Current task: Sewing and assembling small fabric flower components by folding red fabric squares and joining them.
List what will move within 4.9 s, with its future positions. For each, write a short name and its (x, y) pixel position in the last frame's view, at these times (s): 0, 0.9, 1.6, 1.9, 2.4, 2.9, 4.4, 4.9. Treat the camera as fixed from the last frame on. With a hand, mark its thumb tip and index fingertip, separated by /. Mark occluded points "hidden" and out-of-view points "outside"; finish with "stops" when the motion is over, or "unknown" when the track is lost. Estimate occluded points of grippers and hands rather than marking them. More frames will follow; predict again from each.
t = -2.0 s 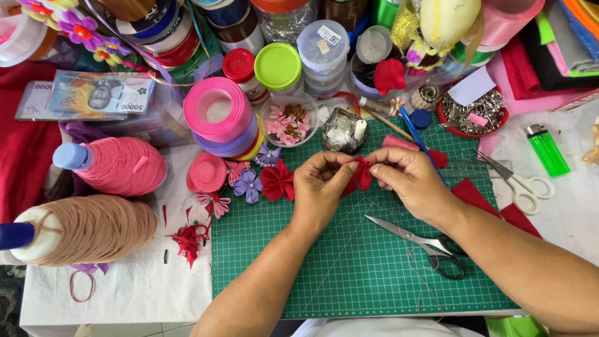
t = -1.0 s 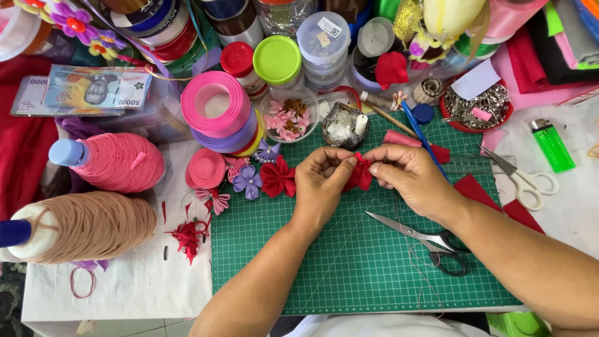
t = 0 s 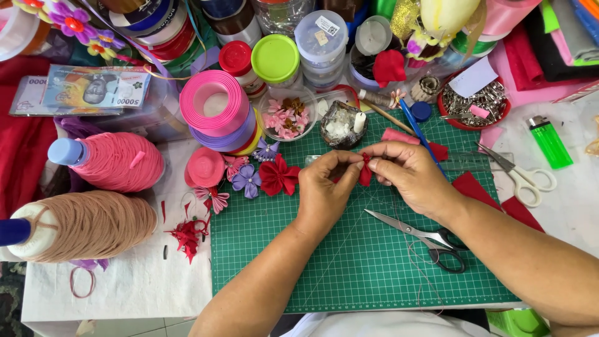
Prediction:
gathered red fabric petals on a needle: (365, 170) (361, 170) (361, 170) (363, 171) (363, 175) (361, 182) (361, 168) (362, 167)
left hand: (360, 162)/(361, 160) (351, 158)/(352, 155) (357, 159)/(354, 155) (361, 163)/(353, 158) (365, 167)/(362, 165) (364, 173)/(361, 173) (330, 166)/(323, 162) (328, 162)/(325, 164)
right hand: (368, 165)/(358, 153) (370, 166)/(359, 154) (369, 165)/(357, 153) (367, 167)/(356, 151) (367, 169)/(356, 152) (363, 172)/(349, 154) (373, 161)/(369, 160) (372, 159)/(370, 158)

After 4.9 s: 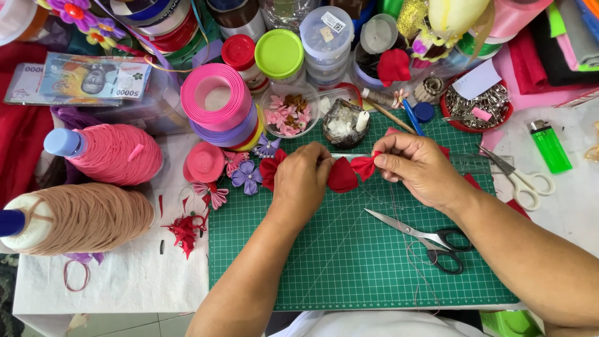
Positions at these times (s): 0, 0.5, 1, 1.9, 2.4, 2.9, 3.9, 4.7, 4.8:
red fabric petal piece: hidden hidden (345, 156) (311, 171) (316, 160) (337, 139) (357, 144) (353, 150) (354, 150)
left hand: (330, 161)/(326, 162) (335, 175)/(322, 174) (333, 157)/(330, 153) (325, 158)/(326, 161) (324, 144)/(330, 147) (307, 133)/(330, 121) (336, 151)/(339, 131) (348, 151)/(338, 128) (348, 151)/(339, 127)

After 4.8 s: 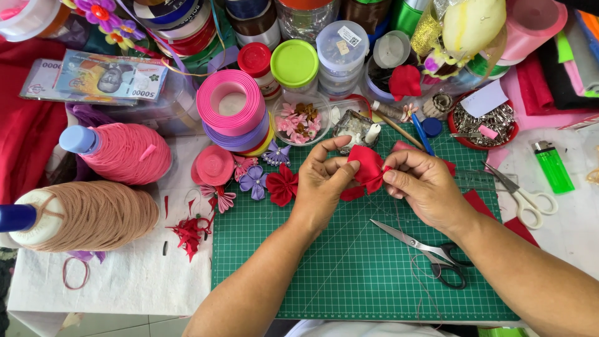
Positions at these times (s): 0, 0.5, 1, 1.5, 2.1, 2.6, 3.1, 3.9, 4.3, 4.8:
gathered red fabric petals on a needle: (373, 181) (373, 180) (376, 174) (383, 171) (372, 179) (374, 183) (375, 180) (373, 179) (374, 184) (380, 173)
red fabric petal piece: (364, 162) (361, 164) (372, 194) (364, 182) (363, 157) (362, 165) (355, 161) (351, 155) (359, 148) (367, 155)
left hand: (358, 163)/(349, 139) (361, 164)/(351, 158) (363, 190)/(367, 197) (355, 182)/(367, 185) (349, 163)/(354, 151) (362, 172)/(338, 133) (349, 157)/(334, 129) (329, 159)/(336, 133) (341, 163)/(340, 131) (349, 169)/(351, 139)

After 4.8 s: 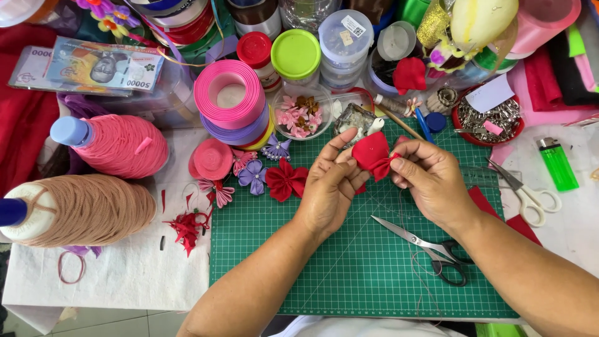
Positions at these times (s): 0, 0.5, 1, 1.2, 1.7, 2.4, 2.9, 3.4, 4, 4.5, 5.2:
gathered red fabric petals on a needle: (382, 168) (378, 168) (380, 170) (392, 161) (392, 159) (392, 156) (389, 158) (388, 158) (387, 159) (391, 156) (395, 158)
red fabric petal piece: (370, 150) (369, 150) (377, 157) (379, 164) (389, 165) (363, 199) (356, 203) (345, 204) stops
red fabric petal piece: (360, 188) (360, 188) (360, 188) (360, 188) (360, 188) (357, 179) (355, 175) (352, 179) (354, 182) (366, 171) (366, 172)
left hand: (351, 164)/(353, 134) (357, 164)/(353, 135) (373, 163)/(378, 165) (374, 173)/(391, 177) (382, 179)/(395, 182) (359, 193)/(363, 174) (353, 178)/(355, 177) (339, 179)/(336, 178) (343, 181)/(336, 175) (364, 174)/(351, 149) (357, 162)/(357, 162)
right hand: (392, 160)/(391, 157) (389, 162)/(389, 158) (388, 162)/(389, 160) (392, 159)/(392, 157) (400, 156)/(399, 153) (403, 149)/(403, 146) (403, 151)/(401, 148) (401, 151)/(401, 148) (400, 153)/(399, 150) (403, 149)/(403, 146) (406, 153)/(405, 149)

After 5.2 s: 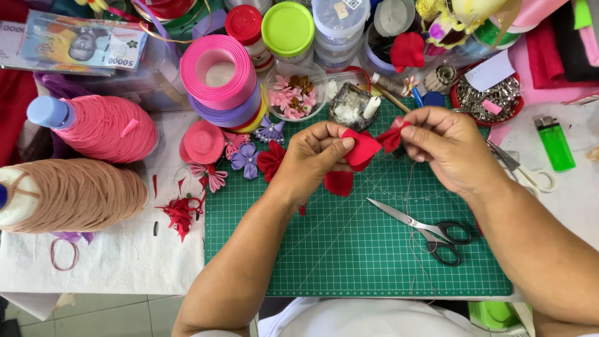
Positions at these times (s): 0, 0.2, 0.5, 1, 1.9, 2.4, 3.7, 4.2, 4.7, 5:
gathered red fabric petals on a needle: (391, 138) (382, 167) (390, 169) (394, 165) (391, 164) (389, 168) (415, 170) (415, 173) (409, 161) (404, 168)
red fabric petal piece: (360, 149) (360, 149) (360, 163) (381, 163) (385, 155) (385, 153) (383, 159) (383, 159) (396, 163) (393, 164)
left hand: (352, 141)/(352, 142) (352, 139)/(351, 139) (356, 158)/(349, 153) (382, 162)/(379, 171) (376, 156)/(377, 151) (380, 165)/(381, 148) (375, 160)/(375, 156) (356, 160)/(373, 159) (381, 168)/(395, 155) (385, 167)/(374, 134)
right hand: (402, 133)/(401, 128) (391, 160)/(388, 154) (400, 162)/(398, 156) (408, 159)/(405, 153) (406, 162)/(402, 160) (401, 165)/(397, 161) (426, 165)/(419, 161) (432, 163)/(422, 160) (423, 152)/(422, 146) (417, 155)/(417, 148)

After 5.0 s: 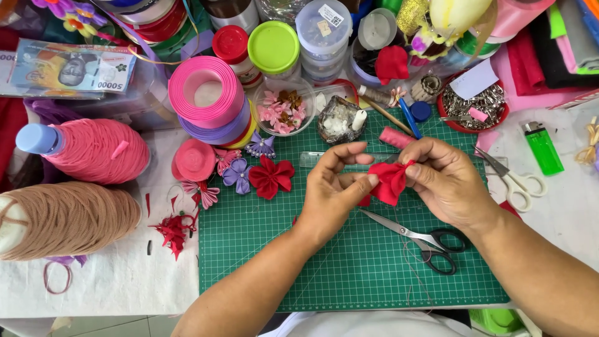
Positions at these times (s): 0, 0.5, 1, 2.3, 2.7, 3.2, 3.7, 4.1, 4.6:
gathered red fabric petals on a needle: (393, 180) (394, 192) (392, 195) (374, 185) (374, 184) (375, 179) (373, 178) (372, 180) (369, 182)
red fabric petal piece: (380, 178) (380, 191) (380, 198) (362, 163) (360, 154) (366, 157) (365, 157) stops
left hand: (374, 179)/(362, 147) (382, 204)/(384, 166) (384, 213)/(386, 168) (368, 172)/(361, 162) (360, 159)/(364, 152) (361, 160)/(369, 162) (353, 156)/(363, 160) (352, 155)/(363, 161) (360, 161)/(364, 161)
right hand: (406, 166)/(405, 159) (399, 181)/(399, 176) (396, 184)/(395, 181) (383, 177)/(381, 175) (385, 175)/(383, 172) (387, 171)/(384, 168) (384, 172)/(383, 168) (383, 173)/(382, 168) (381, 177)/(380, 172)

